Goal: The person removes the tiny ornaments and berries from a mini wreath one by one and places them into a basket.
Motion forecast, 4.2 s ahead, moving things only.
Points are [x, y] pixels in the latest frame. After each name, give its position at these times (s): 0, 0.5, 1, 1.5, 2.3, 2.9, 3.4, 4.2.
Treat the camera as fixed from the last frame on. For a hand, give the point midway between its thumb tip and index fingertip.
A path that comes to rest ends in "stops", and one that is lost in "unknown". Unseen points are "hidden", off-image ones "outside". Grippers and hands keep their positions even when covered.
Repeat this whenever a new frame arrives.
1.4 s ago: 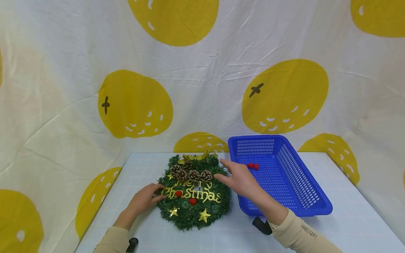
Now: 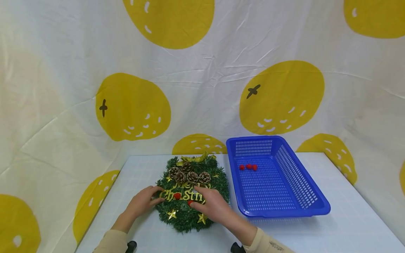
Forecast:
small red berry: [190, 202] [190, 202] [190, 204] [190, 203] hidden hidden [192, 198] [196, 190]
right hand: [190, 197] [186, 204] [189, 213] [188, 210] [190, 207] [189, 206] [189, 202] [192, 191]

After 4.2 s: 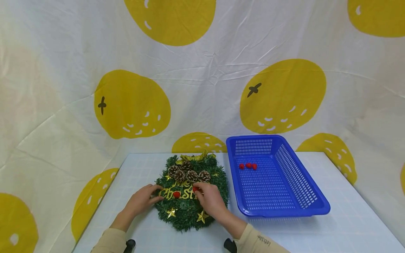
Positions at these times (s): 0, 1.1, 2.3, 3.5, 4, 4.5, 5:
small red berry: [196, 189] [205, 162] [243, 142] [262, 154] [264, 155] [264, 156] hidden
right hand: [192, 190] [203, 163] [244, 141] [265, 154] [266, 156] [266, 158] [264, 161]

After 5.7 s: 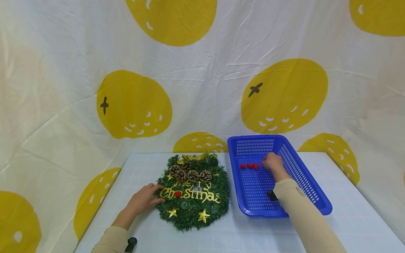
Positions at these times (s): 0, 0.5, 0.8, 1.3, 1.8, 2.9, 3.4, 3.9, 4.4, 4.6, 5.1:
right hand: [265, 164] [264, 165] [262, 163] [250, 150] [232, 149] [207, 165] [201, 171] [190, 180] [182, 187] [180, 189] [179, 192]

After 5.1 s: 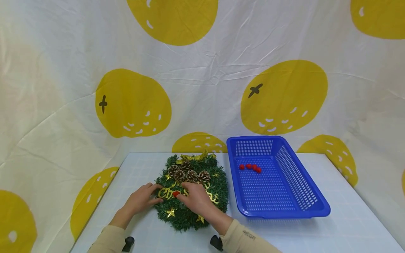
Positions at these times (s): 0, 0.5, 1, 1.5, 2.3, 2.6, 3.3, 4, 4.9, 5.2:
small red berry: [176, 194] [176, 194] [176, 194] [176, 194] [176, 192] [176, 193] [179, 189] [185, 173] [199, 157] [204, 151]
right hand: [177, 192] [173, 194] [173, 194] [172, 195] [173, 196] [174, 199] [175, 192] [181, 175] [195, 157] [200, 152]

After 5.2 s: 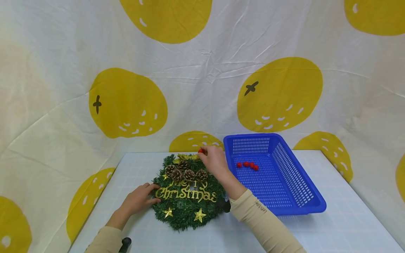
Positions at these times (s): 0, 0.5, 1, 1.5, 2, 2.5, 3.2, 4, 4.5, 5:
small red berry: [201, 150] [208, 144] [214, 140] [220, 136] [232, 136] [239, 140] [242, 144] hidden hidden [240, 180]
right hand: [197, 151] [205, 145] [213, 140] [221, 137] [230, 139] [237, 141] [242, 148] [250, 162] [252, 163] [253, 163]

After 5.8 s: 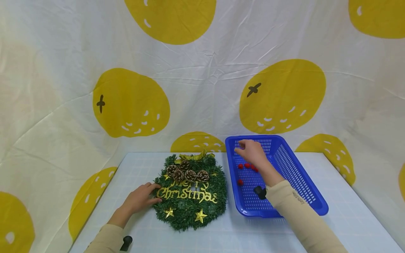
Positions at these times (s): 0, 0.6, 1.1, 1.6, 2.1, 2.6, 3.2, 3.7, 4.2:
right hand: [237, 147] [218, 150] [204, 158] [197, 164] [197, 166] [196, 170] [198, 175] stops

